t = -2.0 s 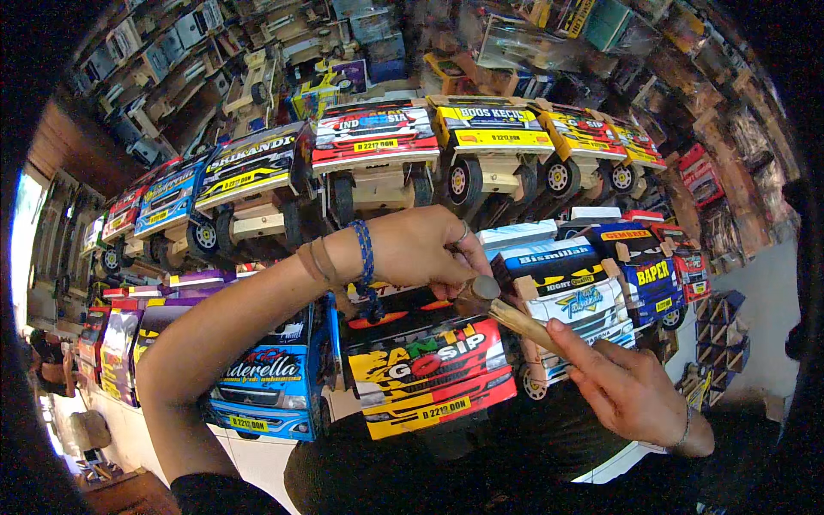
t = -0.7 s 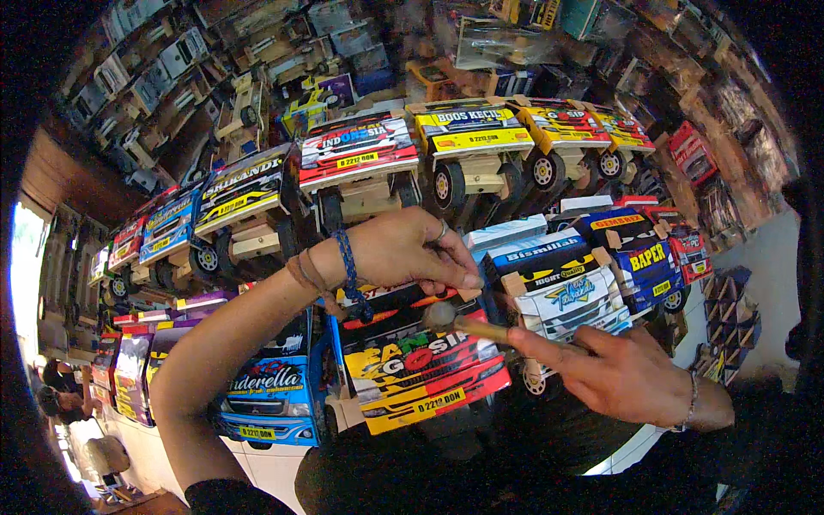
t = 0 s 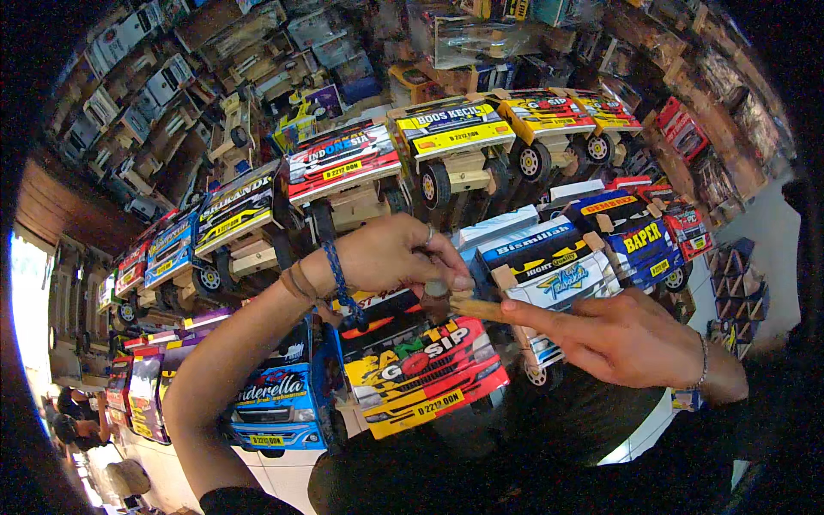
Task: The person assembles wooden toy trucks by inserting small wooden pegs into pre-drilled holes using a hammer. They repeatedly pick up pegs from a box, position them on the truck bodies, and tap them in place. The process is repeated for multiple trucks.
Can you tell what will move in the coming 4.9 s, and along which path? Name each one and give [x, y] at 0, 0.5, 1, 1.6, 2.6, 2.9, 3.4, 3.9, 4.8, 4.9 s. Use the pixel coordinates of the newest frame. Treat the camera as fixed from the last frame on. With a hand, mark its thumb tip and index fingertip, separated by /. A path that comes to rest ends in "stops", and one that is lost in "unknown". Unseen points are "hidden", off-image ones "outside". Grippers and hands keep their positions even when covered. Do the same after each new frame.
wooden-handled hammer: [489, 310] [492, 304] [726, 332] [655, 347] [698, 337] [710, 292] [700, 307] [650, 316] [445, 332] [421, 327]
small wooden tab with nail: hidden hidden hidden hidden [701, 280] [713, 237] [537, 175] [299, 354] [323, 353] [319, 354]
left hand: [459, 287]/[459, 283] [452, 285]/[456, 278] [410, 315]/[421, 263] [416, 309]/[436, 275] [445, 237]/[446, 211] [705, 275]/[710, 199] [532, 165]/[519, 157] [295, 344]/[311, 337] [317, 347]/[330, 339] [314, 351]/[328, 341]
right hand: [579, 337]/[528, 294] [573, 339]/[525, 299] [745, 290]/[733, 301] [650, 326]/[648, 326] [708, 304]/[696, 299] [705, 264]/[682, 258] [723, 251]/[723, 220] [711, 286]/[709, 273] [477, 386]/[464, 332] [463, 387]/[447, 332]

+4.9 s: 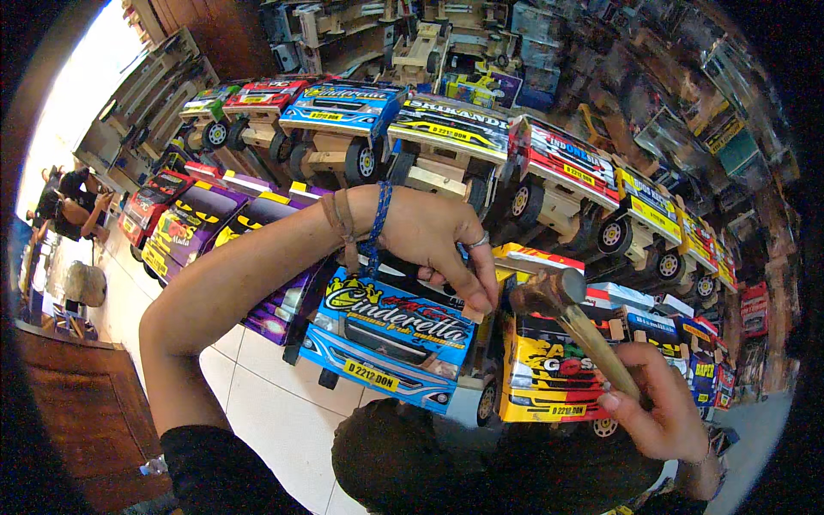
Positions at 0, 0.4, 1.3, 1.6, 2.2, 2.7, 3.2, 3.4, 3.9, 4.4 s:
wooden-handled hammer: [595, 342] [574, 331] [523, 313] [506, 318] [523, 302] [558, 296] [719, 466] [663, 470] [622, 462] [682, 473]
left hand: [479, 308]/[482, 305] [478, 303]/[479, 299] [454, 286]/[476, 289] [451, 291]/[479, 292] [455, 301]/[481, 298] [470, 298]/[476, 297] [413, 303]/[441, 277] [415, 298]/[449, 275] [426, 296]/[449, 274] [536, 291]/[552, 267]
right hand: [604, 406]/[610, 357] [591, 394]/[593, 348] [576, 378]/[563, 317] [576, 388]/[549, 331] [578, 397]/[554, 333] [601, 400]/[606, 322] [760, 435]/[754, 422] [672, 440]/[669, 448] [632, 432]/[636, 433] [704, 443]/[695, 442]

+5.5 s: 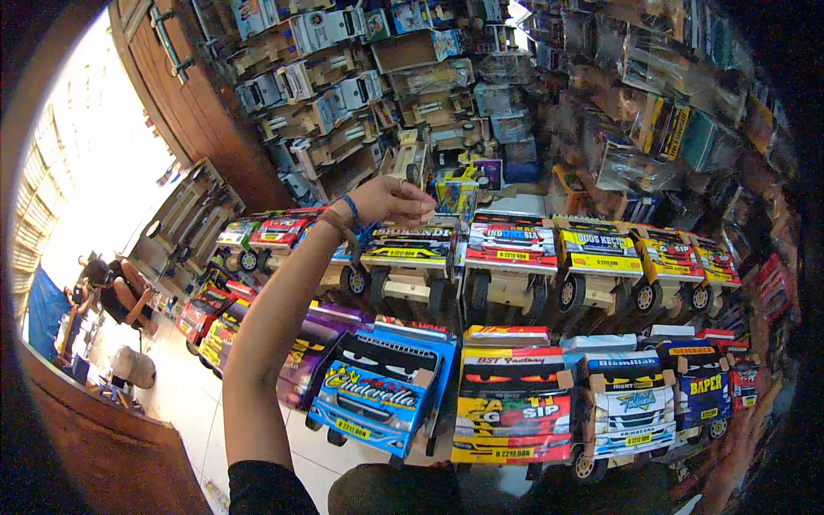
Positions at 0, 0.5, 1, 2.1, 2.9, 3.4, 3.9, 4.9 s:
wooden-handled hammer: hidden hidden [533, 235] [464, 218] [470, 219] [459, 213] [467, 196] [470, 215]
small wooden tab with nail: [427, 215] [451, 228] [452, 230] hidden hidden hidden [464, 234] [463, 234]
left hand: [427, 207]/[431, 207] [451, 222]/[454, 227] [455, 224]/[459, 230] [442, 232]/[451, 228] [443, 232]/[452, 228] [450, 230]/[461, 225] [453, 234]/[450, 226] [448, 227]/[455, 225]
right hand: [745, 419]/[751, 409] [703, 404]/[710, 376] [551, 271]/[563, 260] [493, 241]/[468, 210] [500, 244]/[477, 213] [487, 230]/[465, 202] [490, 222]/[471, 199] [500, 223]/[480, 201]

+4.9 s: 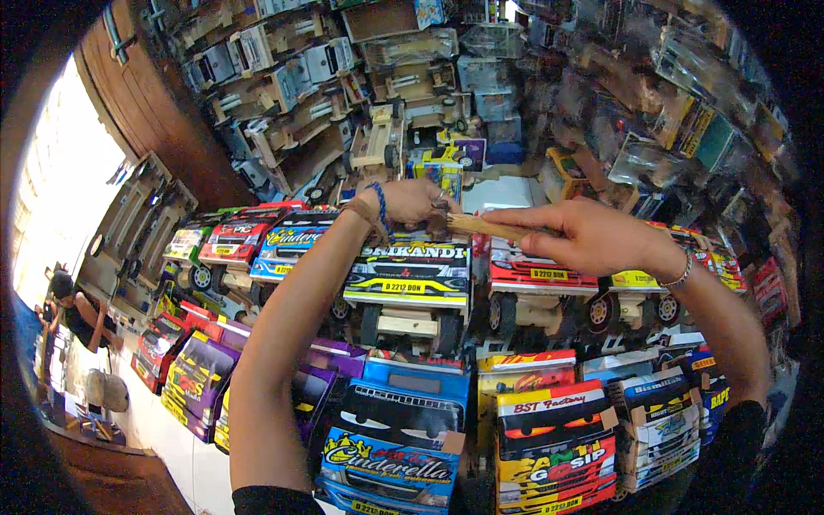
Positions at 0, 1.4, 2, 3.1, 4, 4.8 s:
wooden-handled hammer: [487, 227] [677, 498] outside outside outside outside
cardboard box of wooden pieces: hidden [688, 459] [669, 488] [680, 486] stops
left hand: [442, 230]/[449, 226] [360, 207]/[365, 192] [360, 183]/[361, 179] [316, 165]/[344, 172] [319, 167]/[344, 171] [396, 197]/[391, 202]
right hand: [530, 240]/[499, 207] [688, 471]/[687, 470] [656, 505]/[655, 504] [649, 501]/[642, 504] [631, 506]/[637, 504] [624, 504]/[629, 496]

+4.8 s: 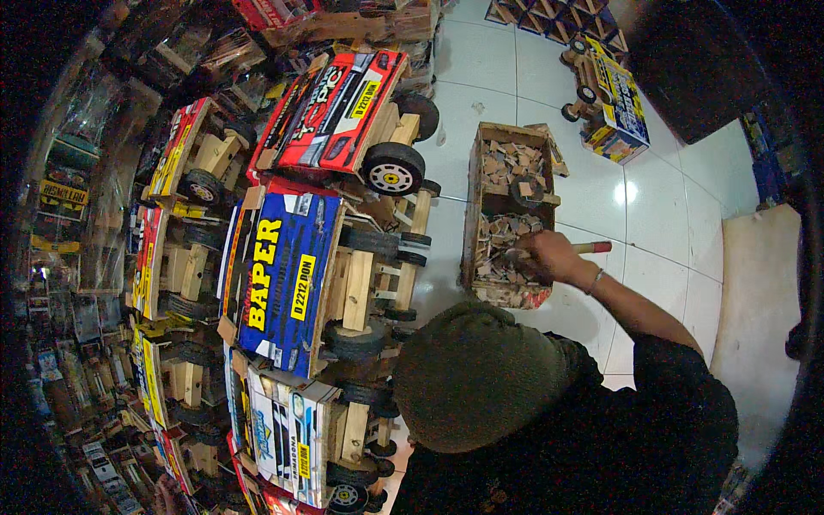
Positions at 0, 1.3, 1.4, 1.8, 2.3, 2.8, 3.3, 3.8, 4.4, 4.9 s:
wooden-handled hammer: [556, 252] [554, 151] [558, 151] [584, 156] [507, 102] [90, 428] [473, 220] [349, 260] [288, 391] [268, 445]
small wooden tab with nail: hidden hidden hidden [521, 130] [338, 205] [94, 489] [174, 479] [213, 497] outside outside
left hand: [160, 484]/[166, 475] [154, 484]/[148, 470] [152, 483]/[146, 470] [140, 472]/[129, 458] outside/[155, 456] unknown
right hand: [520, 263]/[514, 250] [534, 150]/[540, 143] [535, 152]/[542, 144] [531, 128]/[532, 135] [377, 220]/[387, 188] unknown

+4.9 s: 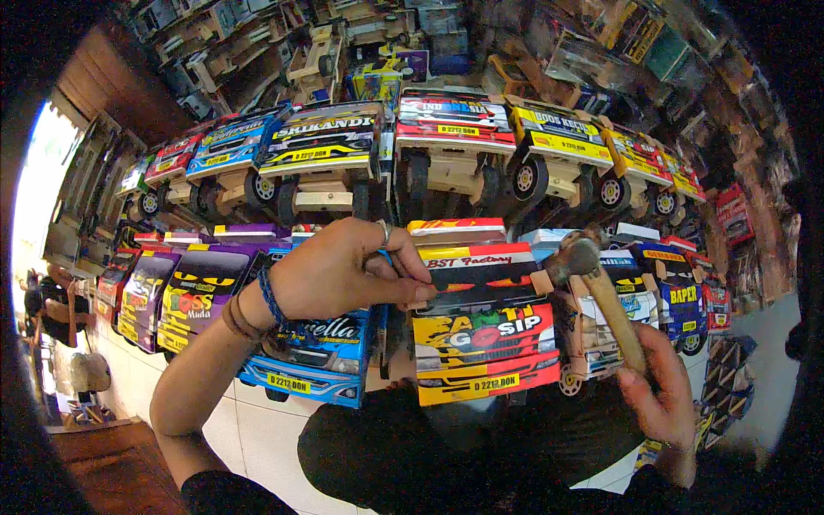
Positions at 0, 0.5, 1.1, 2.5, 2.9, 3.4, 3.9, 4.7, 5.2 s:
wooden-handled hammer: [610, 312] [545, 313] [532, 319] [526, 342] [576, 314] [548, 316] [601, 300] [536, 343] [538, 334]
left hand: [421, 295]/[422, 284] [420, 301]/[419, 287] [426, 301]/[425, 288] [424, 308]/[423, 294] [427, 306]/[426, 292] [424, 303]/[424, 292] [428, 308]/[424, 295] [420, 309]/[433, 291] [414, 325]/[429, 308]
right hand: [623, 377]/[627, 330] [592, 379]/[576, 324] [594, 384]/[569, 329] [601, 401]/[571, 350] [606, 379]/[600, 325] [600, 382]/[581, 330] [608, 379]/[596, 328] [554, 392]/[562, 336] [554, 388]/[563, 339]

